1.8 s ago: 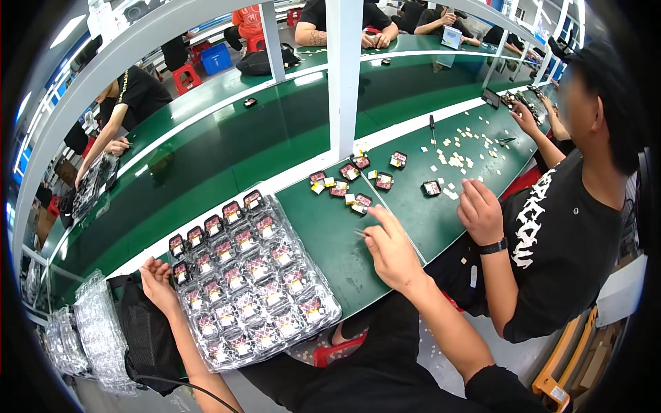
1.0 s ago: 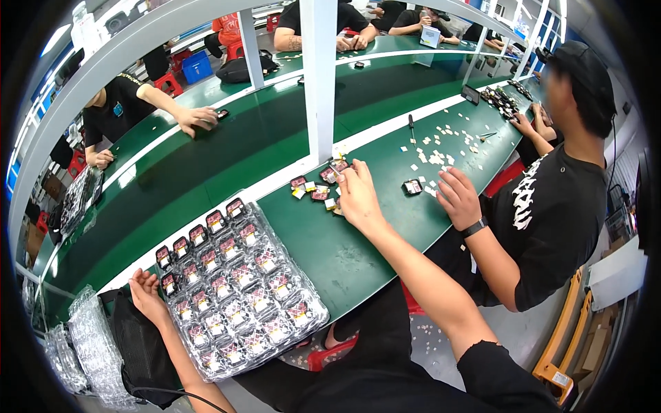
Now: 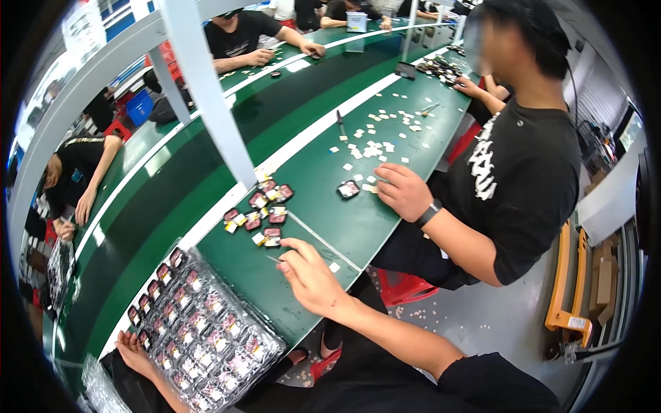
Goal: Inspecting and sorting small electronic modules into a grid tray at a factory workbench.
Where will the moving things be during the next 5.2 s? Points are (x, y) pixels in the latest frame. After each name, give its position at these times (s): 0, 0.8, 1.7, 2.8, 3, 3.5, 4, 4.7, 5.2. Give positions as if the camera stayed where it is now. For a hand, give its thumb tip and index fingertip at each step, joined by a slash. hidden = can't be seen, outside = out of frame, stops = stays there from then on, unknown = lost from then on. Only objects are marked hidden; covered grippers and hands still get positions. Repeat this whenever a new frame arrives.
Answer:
metal tweezers: (275, 259) hidden (279, 332) (297, 211) hidden hidden hidden hidden (258, 269)
black module with silver battery: hidden hidden hidden (301, 259) (301, 259) (301, 259) (301, 259) (279, 258) (263, 257)
left hand: (118, 338)/(121, 327) (128, 330)/(137, 318) (119, 338)/(124, 325) (121, 335)/(126, 321) (120, 334)/(124, 321) (114, 334)/(118, 322) (119, 335)/(123, 322) stops
right hand: (286, 264)/(289, 260) (312, 242)/(309, 240) (285, 335)/(278, 325) (300, 224)/(303, 224) (296, 217)/(301, 215) (266, 222)/(273, 219) (287, 193)/(290, 196) (269, 234)/(274, 245) (262, 271)/(269, 278)

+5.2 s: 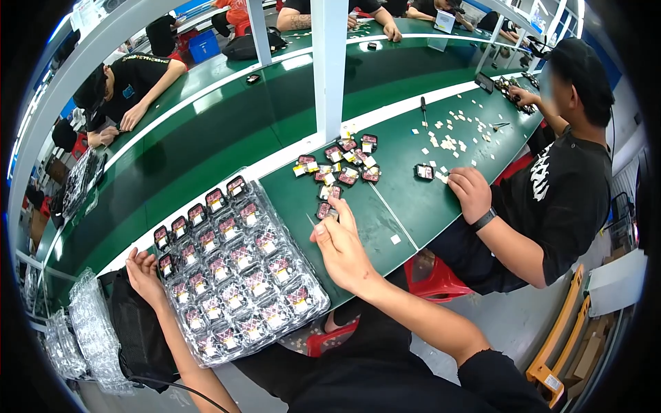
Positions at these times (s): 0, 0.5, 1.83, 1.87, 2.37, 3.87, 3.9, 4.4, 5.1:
metal tweezers: (312, 222) (305, 232) (329, 270) (328, 272) (343, 277) hidden hidden hidden (322, 252)
black module with silver battery: (326, 211) (321, 210) (311, 211) stops
left hand: (127, 261)/(135, 248) (126, 262)/(133, 249) (128, 264)/(137, 250) (128, 263)/(138, 250) (128, 263)/(138, 249) (122, 257)/(128, 246) (122, 256)/(129, 246) (117, 253)/(127, 245) (118, 232)/(126, 223)
right hand: (317, 225)/(319, 235) (313, 237)/(315, 242) (330, 272)/(337, 273) (331, 275)/(338, 276) (345, 281)/(354, 276) (319, 326)/(326, 309) (319, 319)/(326, 304) (320, 287)/(325, 280) (327, 258)/(331, 261)

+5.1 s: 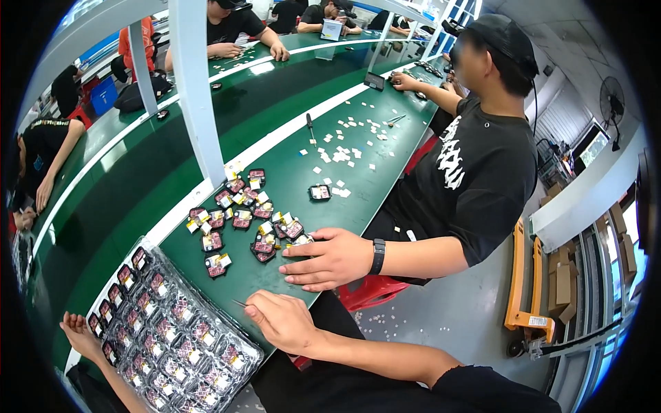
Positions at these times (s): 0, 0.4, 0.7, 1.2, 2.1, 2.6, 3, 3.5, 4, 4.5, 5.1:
metal tweezers: (240, 304) (247, 300) (248, 298) (252, 303) (257, 304) (262, 309) (267, 282) (288, 267) (305, 254) (310, 261) (325, 191)
black module with silver battery: hidden hidden hidden hidden hidden hidden hidden (291, 243) (309, 246) (305, 256) (295, 263)
right hand: (246, 308)/(252, 308) (251, 304)/(256, 306) (252, 303)/(258, 304) (254, 308)/(259, 307) (257, 309)/(262, 309) (261, 312)/(262, 308) (264, 291)/(269, 281) (274, 263)/(278, 247) (296, 270)/(306, 247) (306, 270)/(314, 250) (323, 203)/(327, 181)

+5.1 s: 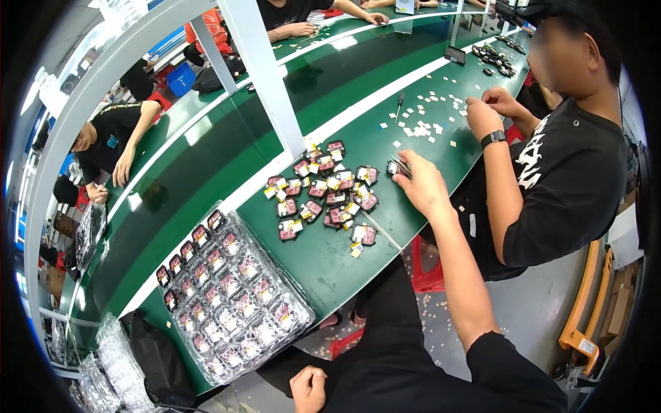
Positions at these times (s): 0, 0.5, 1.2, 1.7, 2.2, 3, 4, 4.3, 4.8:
metal tweezers: (402, 166) (370, 337) (326, 338) (327, 340) (327, 338) (325, 339) (337, 323) (350, 285) (367, 252)
black module with red circuit board: (396, 167) (331, 337) (311, 350) (314, 352) (315, 350) (310, 351) (285, 351) (185, 292) (181, 298)
left hand: (316, 370)/(321, 376) (337, 370)/(311, 322) (307, 372)/(295, 330) (311, 374)/(300, 331) (314, 371)/(301, 330) (320, 368)/(300, 330) (303, 370)/(274, 333) (197, 296)/(179, 292) (188, 294)/(180, 291)
right hand: (399, 177)/(404, 156) (340, 355)/(348, 319) (344, 341)/(336, 329) (344, 341)/(340, 333) (343, 339)/(340, 330) (343, 336)/(338, 333) (345, 324)/(345, 316) (358, 290)/(360, 282) (372, 258)/(371, 246)

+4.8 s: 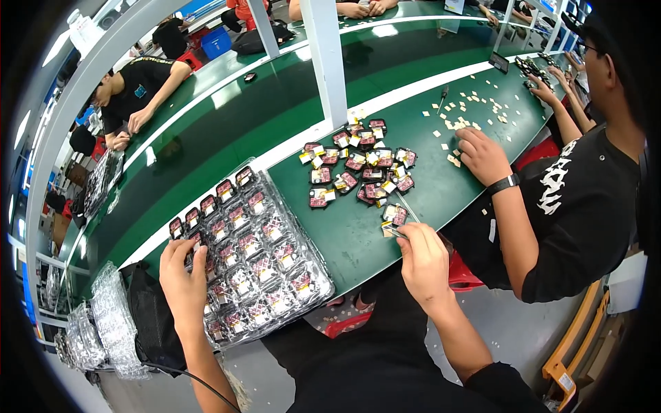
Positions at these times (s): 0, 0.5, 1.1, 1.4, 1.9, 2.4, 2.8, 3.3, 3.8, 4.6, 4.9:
metal tweezers: (397, 233) (394, 223) (391, 212) (390, 206) (398, 249) (379, 329) (355, 305) (366, 328) (361, 327) (360, 333) (360, 340)
black module with silver battery: (393, 216) (387, 214) (380, 212) (376, 211) (373, 238) (358, 325) (340, 324) (335, 325) (343, 324) (341, 330) (343, 333)
left hand: (201, 251)/(193, 247) (315, 332)/(301, 316) (399, 352)/(404, 337) (382, 345)/(382, 331) (374, 340)/(368, 327) (357, 327)/(349, 316) (332, 324)/(335, 304) (327, 320)/(326, 304) (343, 325)/(341, 313) (344, 332)/(340, 318) (344, 334)/(343, 321)
right hand: (400, 240)/(402, 228) (376, 214)/(415, 154) (351, 207)/(391, 161) (370, 224)/(395, 191) (373, 252)/(391, 227) (341, 350)/(352, 330) (357, 339)/(358, 307) (378, 336)/(381, 316) (381, 331)/(383, 320) (378, 334)/(383, 321) (374, 340)/(381, 329)

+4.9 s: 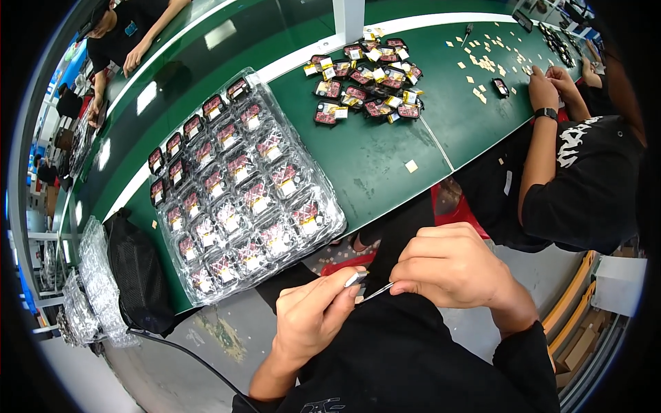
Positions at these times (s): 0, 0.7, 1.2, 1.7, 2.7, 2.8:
metal tweezers: (377, 292) (386, 299) (366, 279) (364, 283) (384, 270) (382, 271)
black module with silver battery: (356, 283) (346, 282) (340, 280) (356, 287) (355, 265) (354, 265)
left hand: (356, 284)/(356, 266) (338, 274)/(338, 256) (325, 269)/(329, 252) (349, 280)/(352, 255) (352, 278)/(345, 244) (353, 279)/(345, 245)
right hand: (394, 292)/(403, 279) (407, 297)/(396, 287) (396, 290)/(379, 276) (376, 282)/(355, 258) (369, 273)/(369, 260) (368, 274)/(368, 261)

